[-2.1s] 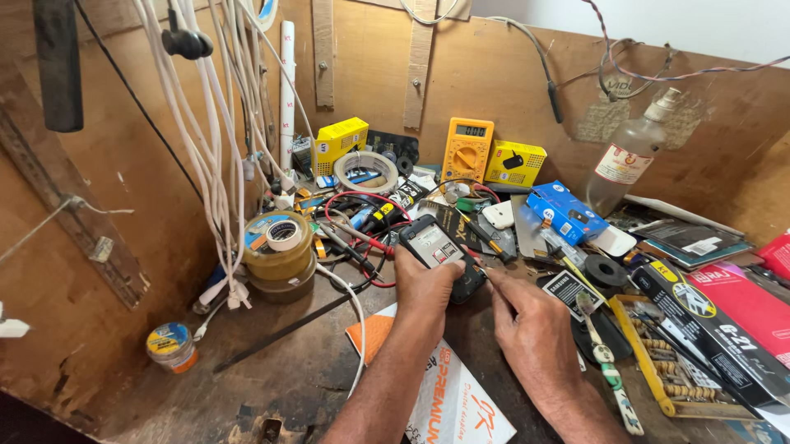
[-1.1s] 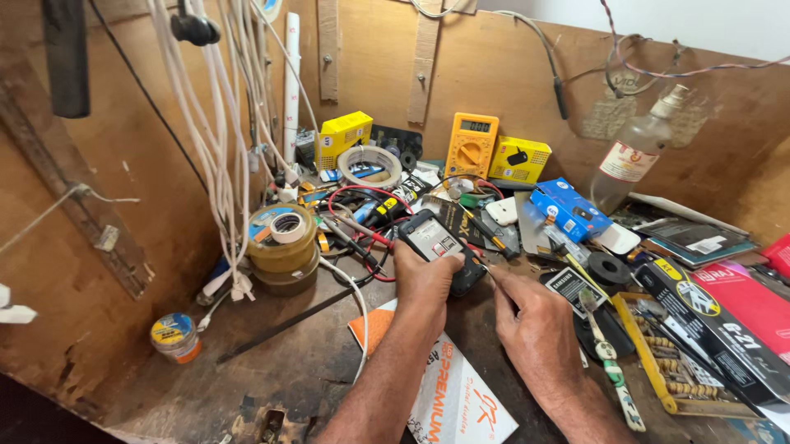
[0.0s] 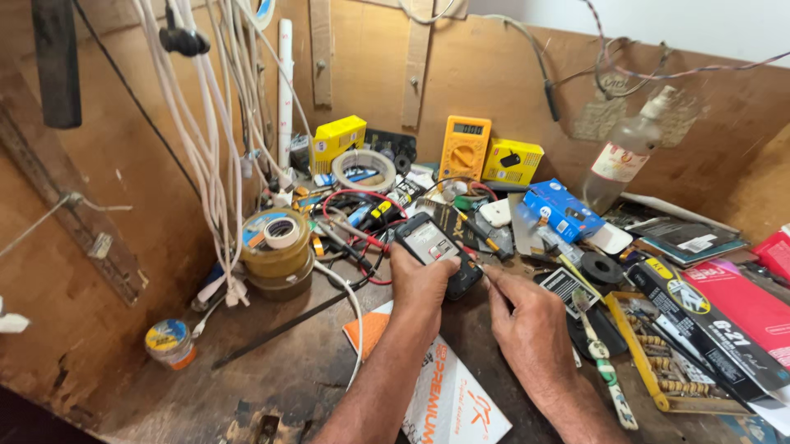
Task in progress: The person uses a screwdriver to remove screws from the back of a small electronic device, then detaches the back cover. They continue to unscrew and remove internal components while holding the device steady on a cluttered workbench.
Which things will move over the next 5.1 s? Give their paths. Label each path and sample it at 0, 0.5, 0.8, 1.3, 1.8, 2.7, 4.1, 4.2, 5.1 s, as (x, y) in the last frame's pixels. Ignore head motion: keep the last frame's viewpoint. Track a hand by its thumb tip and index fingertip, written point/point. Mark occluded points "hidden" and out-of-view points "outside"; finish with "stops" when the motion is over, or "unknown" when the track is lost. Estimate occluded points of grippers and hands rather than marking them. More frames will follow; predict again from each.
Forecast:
metal tweezers: (501, 294) (501, 293) (501, 294) (502, 293) (511, 332) (516, 336) stops
left hand: (457, 261)/(428, 232) (459, 262)/(428, 234) (457, 262)/(427, 234) (455, 258)/(422, 233) (452, 255)/(419, 230) (455, 256)/(425, 231) (454, 253)/(425, 229) (454, 254)/(424, 230) (459, 248)/(448, 227)
right hand: (487, 286)/(486, 268) (487, 286)/(487, 268) (488, 287)/(487, 267) (489, 287)/(488, 271) (494, 322)/(497, 309) (587, 323)/(593, 317) (533, 258)/(520, 245) (525, 256)/(512, 242) (507, 248)/(500, 241)

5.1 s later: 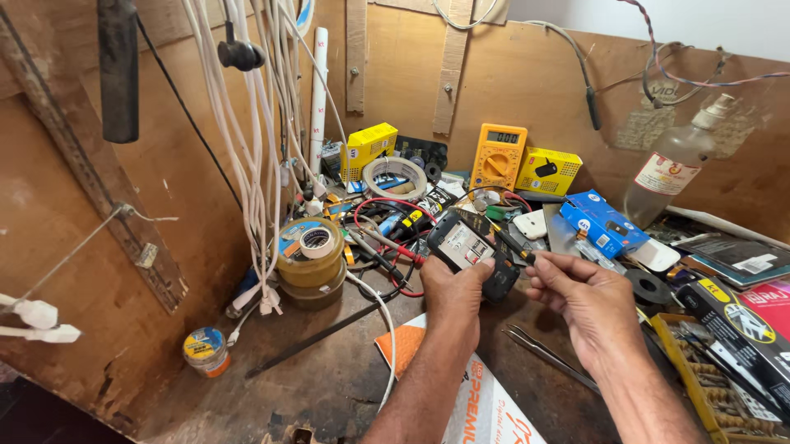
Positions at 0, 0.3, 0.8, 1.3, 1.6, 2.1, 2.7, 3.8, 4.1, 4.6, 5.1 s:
left hand: (492, 263)/(481, 241) (497, 264)/(487, 239) (498, 265)/(491, 238) (499, 265)/(495, 240) (499, 265)/(493, 238) (500, 265)/(496, 241) (501, 268)/(496, 241) (504, 271)/(499, 243) (504, 270)/(503, 243) (497, 267)/(490, 240) (493, 253)/(482, 240)
right hand: (543, 264)/(535, 256) (541, 266)/(534, 264) (537, 268)/(533, 272) (532, 267)/(530, 273) (532, 268)/(530, 274) (528, 272)/(530, 276) (530, 272)/(530, 279) (528, 277)/(531, 284) (532, 276)/(532, 283) (543, 268)/(541, 273) (543, 268)/(538, 267)

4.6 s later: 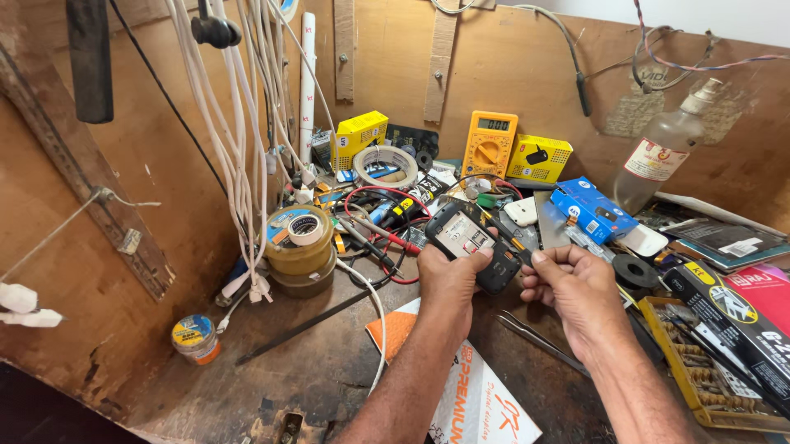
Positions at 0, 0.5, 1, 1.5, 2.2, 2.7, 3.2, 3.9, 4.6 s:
black phone with open back: (473, 245) (475, 243) (497, 264) (503, 282) (502, 284) (504, 285) stops
left hand: (489, 254)/(483, 228) (485, 240)/(474, 227) (497, 241)/(470, 231) (493, 227)/(527, 248) (494, 241)/(531, 251) (499, 242)/(533, 259) (501, 244)/(530, 266) (502, 244)/(529, 270) (503, 247)/(529, 261)
right hand: (536, 255)/(533, 260) (535, 255)/(530, 254) (539, 256)/(537, 255) (539, 258)/(538, 256) (551, 243)/(549, 231) (533, 241)/(532, 237) (527, 243)/(527, 237) (528, 242)/(527, 238) (522, 249)/(525, 242)

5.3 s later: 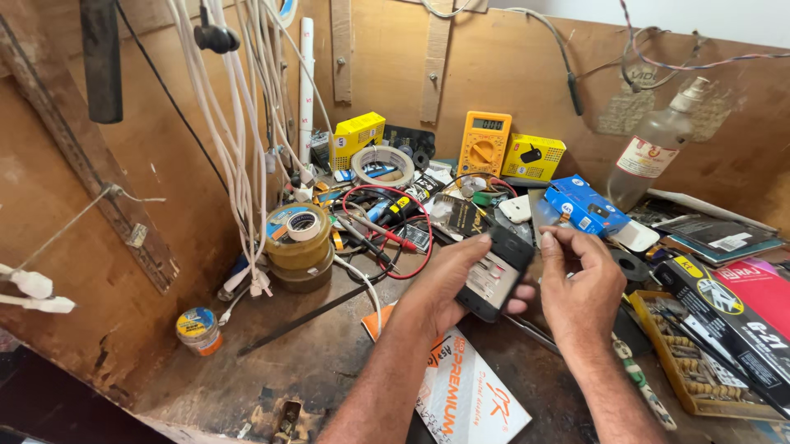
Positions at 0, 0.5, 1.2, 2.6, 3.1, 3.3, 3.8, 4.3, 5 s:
black phone with open back: (494, 273) (475, 253) (449, 269) (470, 299) stops
left hand: (484, 235)/(517, 250) (476, 222)/(480, 240) (450, 241)/(451, 245) (481, 261)/(489, 267) (482, 264)/(489, 267) stops
right hand: (547, 239)/(547, 234) (557, 240)/(563, 244) (535, 263)/(543, 266) (533, 272)/(536, 267) (520, 271)/(525, 268) (521, 269)/(527, 269) (519, 250)/(518, 258) (498, 258)/(496, 263) (501, 258)/(502, 264)

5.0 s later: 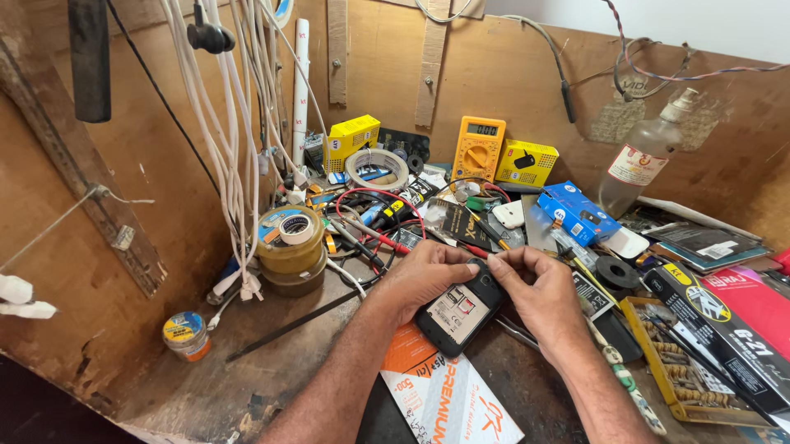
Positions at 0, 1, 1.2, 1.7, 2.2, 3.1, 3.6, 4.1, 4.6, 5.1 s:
metal tweezers: (530, 340) (530, 340) (525, 329) (512, 328) stops
yellow screwdriver with black cap: (584, 269) (584, 269) (584, 269) (583, 261) (582, 256) (538, 217) (530, 235) (523, 242) (522, 242) (514, 244)
right hand: (492, 262)/(493, 268) (510, 325)/(521, 317) (515, 330)/(527, 322) (568, 258)/(583, 261) (580, 266)/(591, 257) (538, 214)/(551, 192) (528, 229)/(549, 210) (521, 239)/(541, 216) (519, 239)/(537, 218) (509, 239)/(527, 220)

